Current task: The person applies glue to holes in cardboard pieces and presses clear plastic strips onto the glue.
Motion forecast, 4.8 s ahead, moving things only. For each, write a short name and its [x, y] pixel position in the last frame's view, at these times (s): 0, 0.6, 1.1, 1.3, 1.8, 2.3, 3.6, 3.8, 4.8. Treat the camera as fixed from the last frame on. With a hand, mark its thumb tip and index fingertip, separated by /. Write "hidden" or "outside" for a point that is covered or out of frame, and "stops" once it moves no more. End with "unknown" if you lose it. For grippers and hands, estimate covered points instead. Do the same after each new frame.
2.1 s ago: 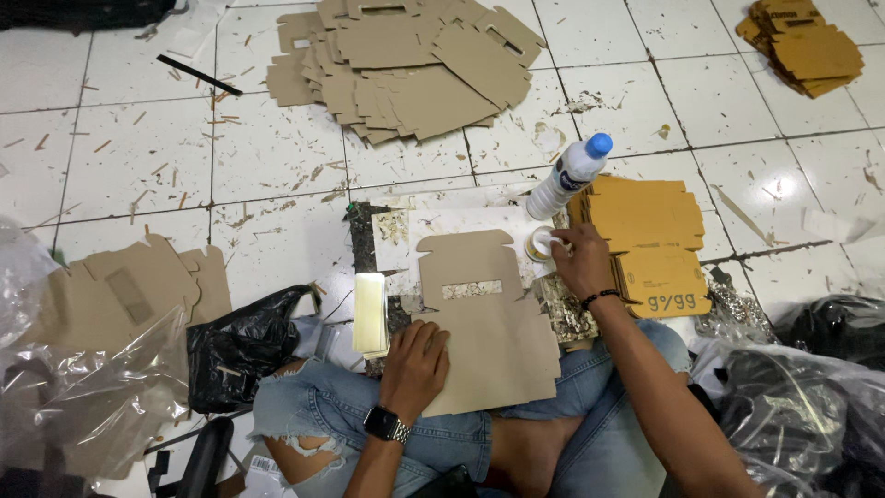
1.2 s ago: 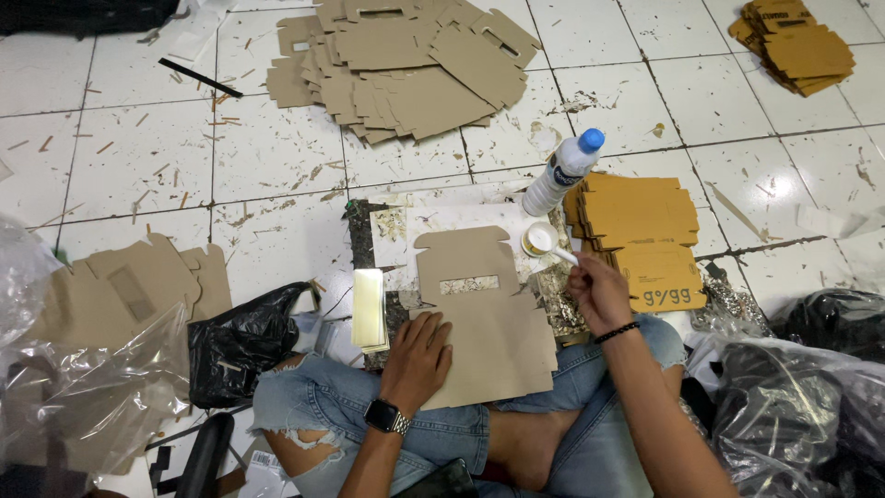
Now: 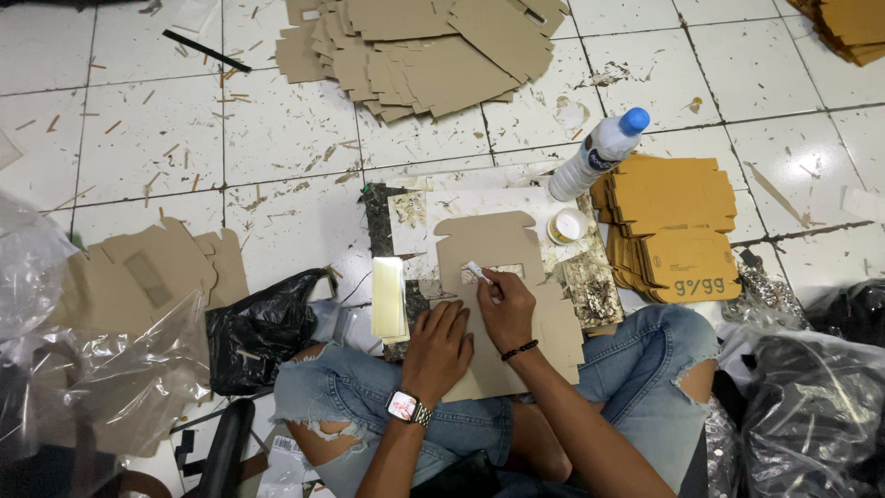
white glue applicator stick: [478, 273] [521, 270] [535, 272] [534, 276] [524, 288] [476, 292] [466, 284] [467, 280] [466, 289]
right hand: [484, 280]/[484, 272] [526, 278]/[524, 271] [541, 281]/[538, 275] [540, 289]/[537, 284] [529, 300]/[528, 294] [478, 303]/[477, 299] [470, 294]/[465, 290] [476, 285]/[473, 281] [476, 292]/[467, 289]

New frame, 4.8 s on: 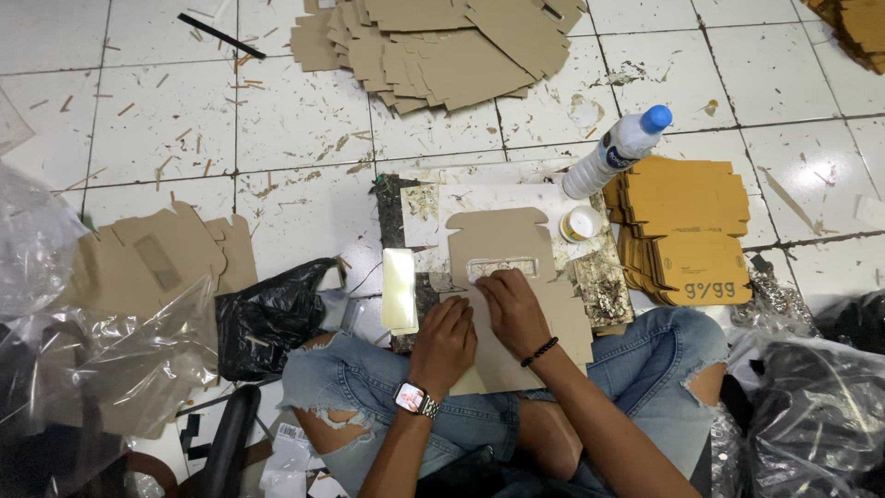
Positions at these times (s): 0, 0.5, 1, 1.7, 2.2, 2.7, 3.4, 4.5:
white glue applicator stick: [477, 282] [488, 282] [499, 282] [508, 280] [512, 284] [510, 283] [554, 283] [608, 272]
left hand: [471, 321]/[473, 307] [471, 321]/[473, 308] [472, 321]/[473, 307] [473, 322]/[474, 308] [474, 321]/[474, 308] [474, 321]/[475, 309] [475, 321]/[476, 309] [407, 303]/[374, 290]
right hand: [487, 285]/[478, 282] [494, 284]/[493, 280] [506, 281]/[508, 279] [513, 288]/[511, 284] [512, 294]/[510, 293] [509, 295]/[509, 295] [559, 291]/[559, 290] [617, 286]/[632, 274]

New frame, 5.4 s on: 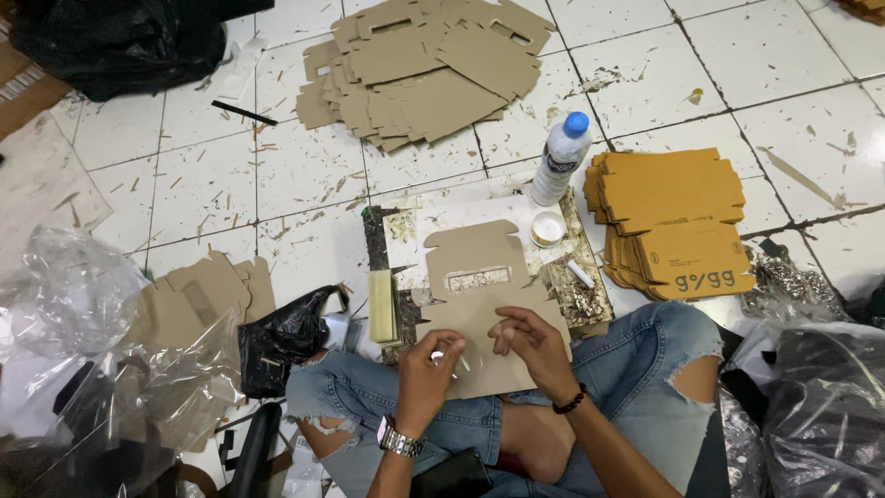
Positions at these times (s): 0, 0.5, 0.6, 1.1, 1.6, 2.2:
clear plastic strip: [477, 351] [514, 323] [511, 327] [510, 325] [483, 297] [491, 276]
small white paper slip: [438, 357] [410, 315] [396, 286] hidden hidden hidden
left hand: [463, 344]/[463, 342] [371, 329]/[378, 322] [356, 312]/[360, 305] [367, 311]/[361, 306] [457, 299]/[461, 294] [460, 273]/[465, 272]
right hand: [506, 330]/[497, 313] [553, 312]/[548, 318] [551, 313]/[546, 318] [549, 322]/[542, 329] [514, 293]/[512, 293] [534, 284]/[533, 268]

